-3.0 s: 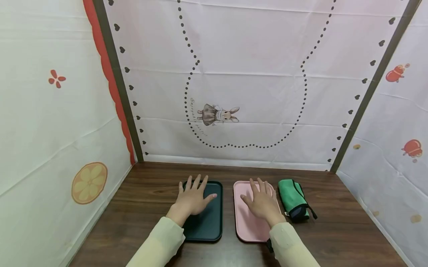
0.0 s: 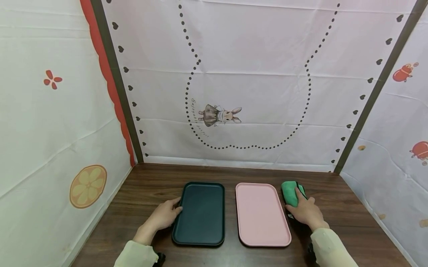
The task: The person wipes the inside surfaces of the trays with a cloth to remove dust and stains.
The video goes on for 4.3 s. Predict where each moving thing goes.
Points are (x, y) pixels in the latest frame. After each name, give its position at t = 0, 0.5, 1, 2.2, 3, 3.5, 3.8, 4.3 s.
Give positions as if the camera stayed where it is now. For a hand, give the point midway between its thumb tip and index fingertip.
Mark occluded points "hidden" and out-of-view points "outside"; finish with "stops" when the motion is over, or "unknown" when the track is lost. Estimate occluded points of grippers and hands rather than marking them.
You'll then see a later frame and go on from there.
green cloth with black trim: (294, 197) (294, 196) (296, 194) (266, 191) (238, 194) (225, 197) (220, 197) (215, 197)
right hand: (282, 195) (285, 194) (287, 191) (257, 190) (229, 193) (216, 196) (212, 197) (207, 197)

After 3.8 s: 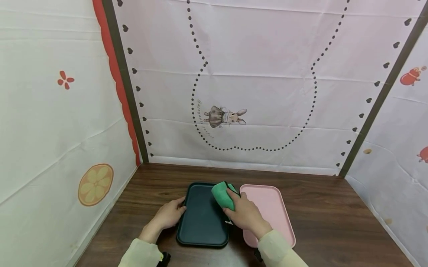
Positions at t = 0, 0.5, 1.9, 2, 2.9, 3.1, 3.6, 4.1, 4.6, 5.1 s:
green cloth with black trim: (225, 197) (220, 198) (218, 197) (218, 197) (217, 195) (216, 195) (215, 194) (212, 193) (209, 193) (206, 193)
right hand: (217, 197) (212, 197) (210, 197) (210, 197) (208, 196) (207, 196) (205, 196) (202, 195) (198, 194) (195, 194)

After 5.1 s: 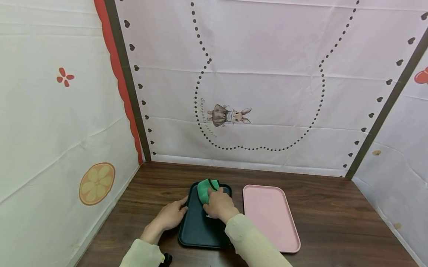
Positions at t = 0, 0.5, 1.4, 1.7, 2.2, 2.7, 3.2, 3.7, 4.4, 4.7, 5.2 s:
green cloth with black trim: (209, 193) (206, 193) (204, 193) (204, 194) (203, 196) (202, 199) (202, 202) (201, 205) (200, 208) (201, 210) (200, 212)
right hand: (198, 195) (195, 195) (194, 196) (194, 197) (193, 199) (192, 202) (191, 206) (191, 209) (190, 213) (190, 215) (189, 218)

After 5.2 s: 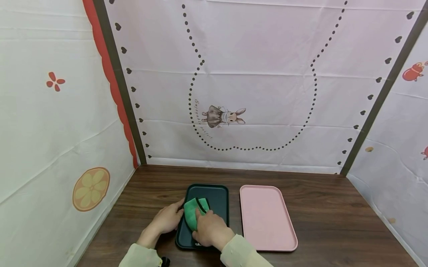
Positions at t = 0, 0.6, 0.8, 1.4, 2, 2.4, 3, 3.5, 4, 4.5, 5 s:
green cloth with black trim: (197, 214) (196, 219) (195, 220) (194, 225) (193, 226) (195, 225) (199, 225) (203, 224) (208, 222) stops
right hand: (186, 220) (184, 225) (184, 227) (182, 233) (183, 232) (186, 231) (190, 230) (194, 228) (199, 226) stops

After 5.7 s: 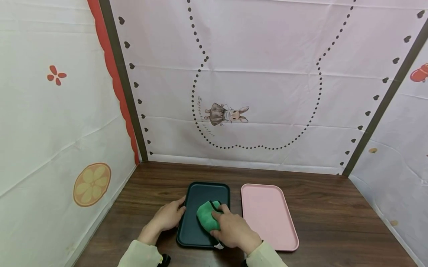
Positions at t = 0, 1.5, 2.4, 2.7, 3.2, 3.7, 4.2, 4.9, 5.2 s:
green cloth with black trim: (211, 217) (212, 207) (213, 200) (213, 199) (213, 197) (212, 197) (210, 195) (205, 194) (203, 193)
right hand: (201, 220) (203, 208) (204, 201) (204, 200) (204, 198) (203, 198) (201, 197) (195, 196) (193, 195)

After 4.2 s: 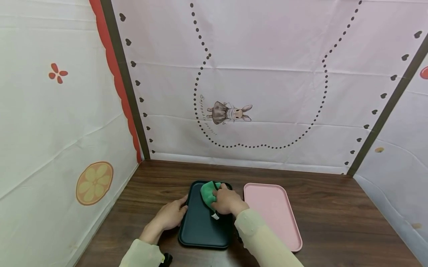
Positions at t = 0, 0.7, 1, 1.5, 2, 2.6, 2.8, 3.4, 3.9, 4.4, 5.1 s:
green cloth with black trim: (213, 195) (207, 193) (205, 192) (204, 192) (203, 194) (201, 199) (201, 200) (200, 206) (200, 210) (199, 215) (197, 222)
right hand: (203, 196) (197, 195) (195, 195) (194, 194) (194, 197) (193, 202) (192, 204) (192, 210) (191, 214) (190, 220) (188, 228)

